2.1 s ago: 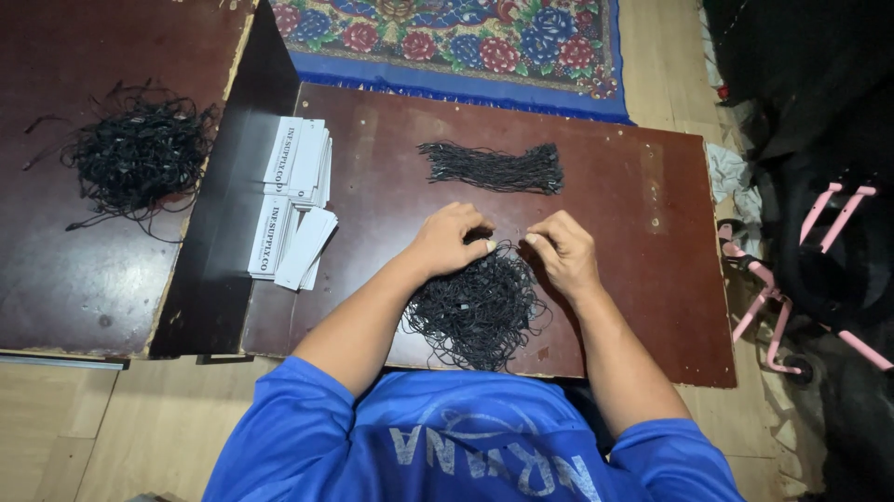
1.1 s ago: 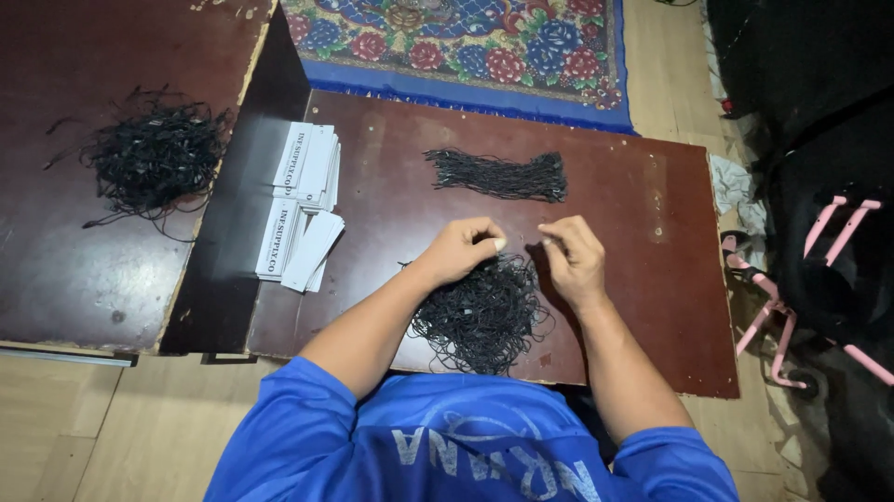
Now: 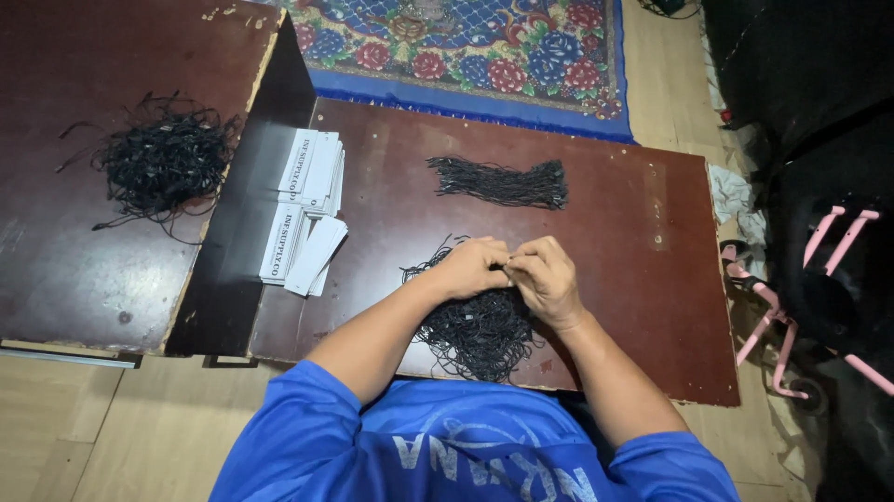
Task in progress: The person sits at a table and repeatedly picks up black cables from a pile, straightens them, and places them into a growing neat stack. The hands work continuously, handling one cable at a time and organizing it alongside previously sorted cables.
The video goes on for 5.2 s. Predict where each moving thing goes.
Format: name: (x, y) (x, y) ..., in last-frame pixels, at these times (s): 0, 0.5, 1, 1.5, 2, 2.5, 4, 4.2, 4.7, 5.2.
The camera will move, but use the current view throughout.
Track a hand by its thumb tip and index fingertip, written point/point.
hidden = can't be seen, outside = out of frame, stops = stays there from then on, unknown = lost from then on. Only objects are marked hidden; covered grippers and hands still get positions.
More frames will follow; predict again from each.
thin black cable: (506, 265) (527, 231) (513, 217) (503, 221) (505, 219) (507, 218) (503, 204) hidden hidden hidden
left hand: (513, 282)/(507, 279) (501, 240)/(502, 244) (457, 204)/(460, 203) (449, 209)/(438, 208) (448, 202)/(443, 196) (441, 213)/(441, 210) (466, 220)/(456, 185) (493, 237)/(491, 221) (509, 254)/(514, 218) (518, 285)/(520, 286)
right hand: (508, 265)/(510, 267) (560, 230)/(559, 226) (573, 228)/(574, 221) (563, 228)/(564, 223) (573, 224)/(570, 217) (572, 233)/(564, 227) (553, 235)/(555, 220) (533, 255)/(531, 247) (521, 254)/(516, 254) (532, 247)/(532, 250)

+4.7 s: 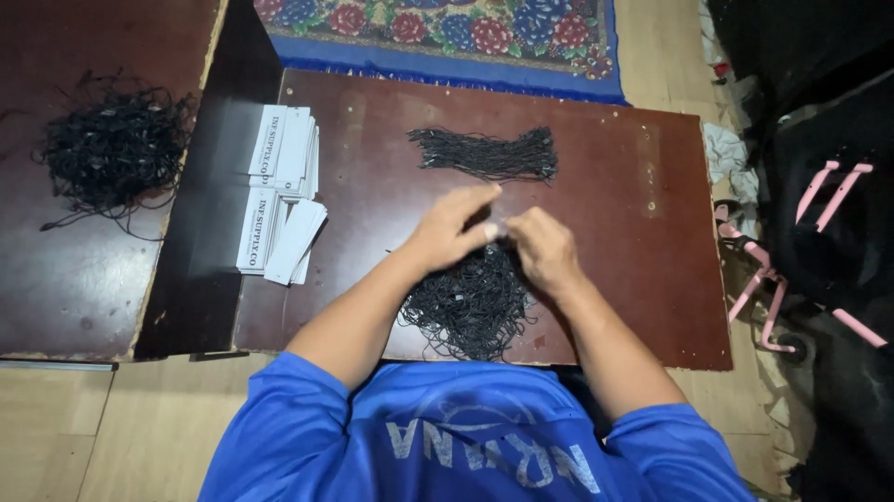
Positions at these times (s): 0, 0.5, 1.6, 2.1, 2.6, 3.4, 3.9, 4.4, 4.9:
thin black cable: (500, 229) (512, 243) (485, 190) (488, 188) (488, 181) hidden hidden hidden hidden
left hand: (496, 231)/(501, 192) (508, 263)/(510, 263) (421, 186)/(417, 185) (429, 201)/(428, 196) (442, 200)/(431, 170) (480, 215)/(482, 188) (494, 236)/(490, 221) (492, 241)/(480, 228) (490, 236)/(479, 226)
right hand: (509, 230)/(503, 230) (519, 223)/(519, 227) (560, 198)/(555, 191) (549, 211)/(540, 202) (546, 209)/(545, 196) (512, 220)/(504, 199) (505, 223)/(501, 217) (503, 230)/(512, 229) (496, 239)/(506, 237)

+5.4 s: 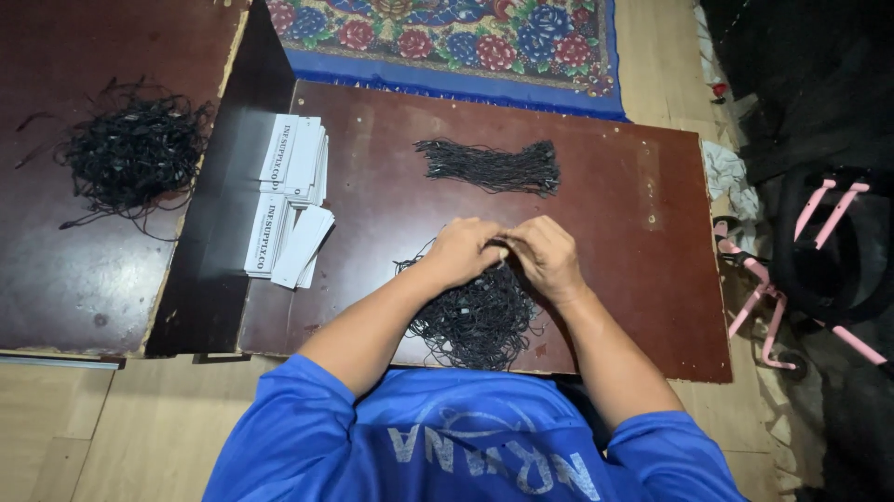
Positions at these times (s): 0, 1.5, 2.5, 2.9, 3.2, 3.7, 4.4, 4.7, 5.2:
thin black cable: (503, 241) (494, 202) (499, 208) (495, 191) (495, 189) hidden hidden hidden hidden
left hand: (505, 254)/(507, 239) (436, 198)/(432, 195) (449, 222)/(441, 200) (451, 209)/(436, 180) (452, 209)/(437, 178) (503, 275)/(491, 241) (485, 231)/(482, 209) (488, 251)/(488, 239) (487, 229)/(495, 217)
right hand: (507, 237)/(507, 236) (553, 214)/(550, 205) (558, 222)/(551, 218) (545, 220)/(551, 205) (540, 221)/(552, 200) (516, 262)/(516, 248) (524, 244)/(523, 232) (525, 231)/(518, 225) (512, 241)/(519, 243)

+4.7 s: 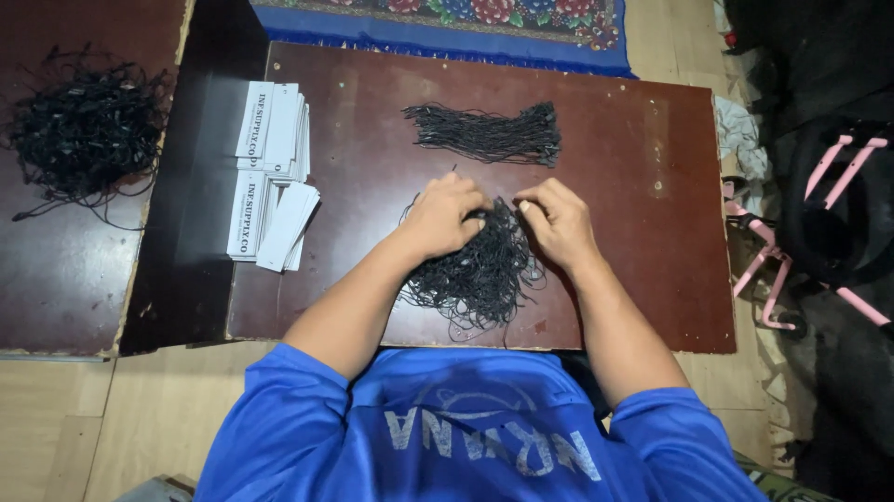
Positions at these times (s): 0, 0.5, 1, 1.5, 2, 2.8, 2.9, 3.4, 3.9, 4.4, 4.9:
thin black cable: hidden (503, 216) (498, 212) (500, 219) (519, 202) (493, 172) (493, 172) (495, 172) (491, 165) (490, 160) hidden
left hand: (483, 225)/(483, 213) (481, 203)/(490, 189) (501, 227)/(502, 205) (503, 236)/(509, 197) (498, 218)/(501, 216) (436, 164)/(425, 167) (433, 166)/(424, 166) (429, 178)/(430, 181) (432, 183)/(427, 157) (441, 182)/(430, 150) (470, 188)/(469, 160)
right hand: (523, 204)/(515, 197) (509, 214)/(516, 216) (513, 214)/(501, 203) (504, 218)/(510, 216) (546, 191)/(544, 190) (554, 183)/(555, 177) (553, 184)/(553, 179) (567, 188)/(556, 183) (558, 190)/(554, 181) (547, 191)/(553, 171) (519, 230)/(524, 220)

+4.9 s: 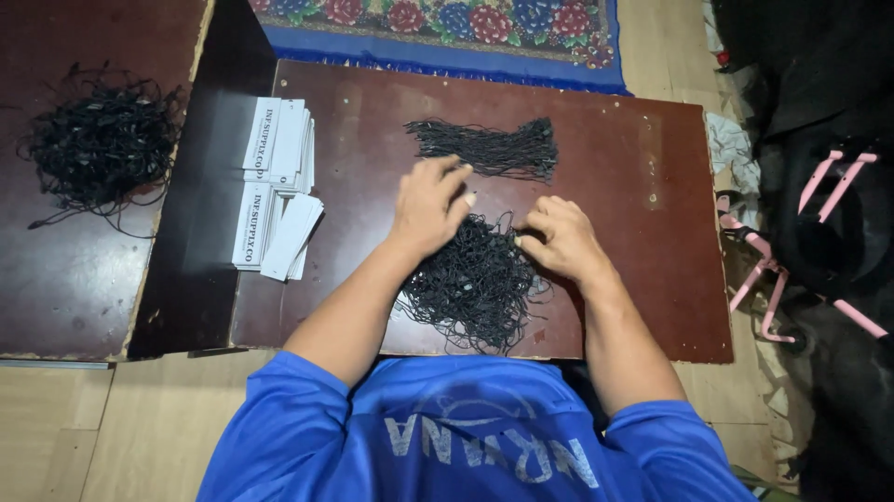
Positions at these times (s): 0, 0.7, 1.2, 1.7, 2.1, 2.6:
left hand: (470, 199)/(469, 173) (501, 236)/(496, 223) (504, 244)/(513, 202) (500, 229)/(501, 230) (504, 233)/(511, 195) (504, 235)/(507, 234)
right hand: (519, 240)/(523, 231) (530, 217)/(523, 212) (512, 230)/(504, 224) (542, 202)/(536, 196) (513, 226)/(509, 223) (523, 217)/(521, 215)

